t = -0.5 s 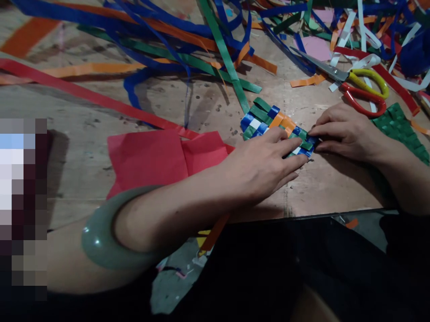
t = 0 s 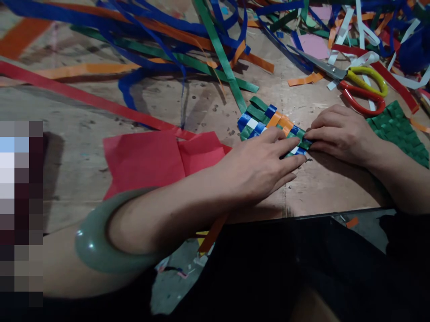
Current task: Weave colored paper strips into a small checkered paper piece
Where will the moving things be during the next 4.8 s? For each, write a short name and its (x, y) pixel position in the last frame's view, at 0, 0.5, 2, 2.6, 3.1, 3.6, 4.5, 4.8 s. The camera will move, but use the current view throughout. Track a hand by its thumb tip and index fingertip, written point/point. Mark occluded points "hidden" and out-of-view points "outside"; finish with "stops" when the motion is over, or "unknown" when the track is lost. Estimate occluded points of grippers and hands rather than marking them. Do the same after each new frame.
left hand: (298, 169)/(301, 160) (300, 170)/(301, 159) (296, 170)/(293, 161) (295, 171)/(293, 161) (295, 171)/(293, 160) (295, 169)/(292, 159) (295, 180)/(291, 156) (294, 179)/(292, 156)
right hand: (307, 146)/(302, 136) (310, 136)/(306, 139) (302, 131)/(291, 135) (297, 134)/(297, 136) (297, 132)/(294, 136) (297, 133)/(293, 135) (306, 136)/(298, 135) (300, 145)/(299, 140)

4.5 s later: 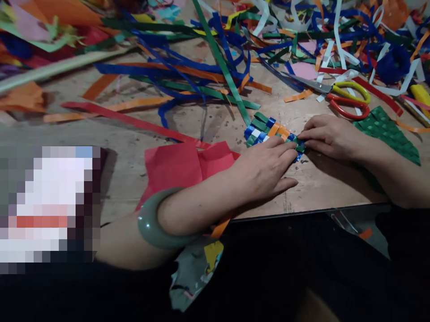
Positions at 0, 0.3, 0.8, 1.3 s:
multicolored checkered woven paper piece: (271, 139) (271, 139) (278, 142) (282, 140)
left hand: (295, 182)/(290, 161) (294, 181)/(291, 160) (285, 149)/(286, 146) (269, 127)/(271, 108)
right hand: (302, 142)/(295, 142) (297, 150)/(297, 146) (300, 144)/(297, 134) (307, 119)/(305, 127)

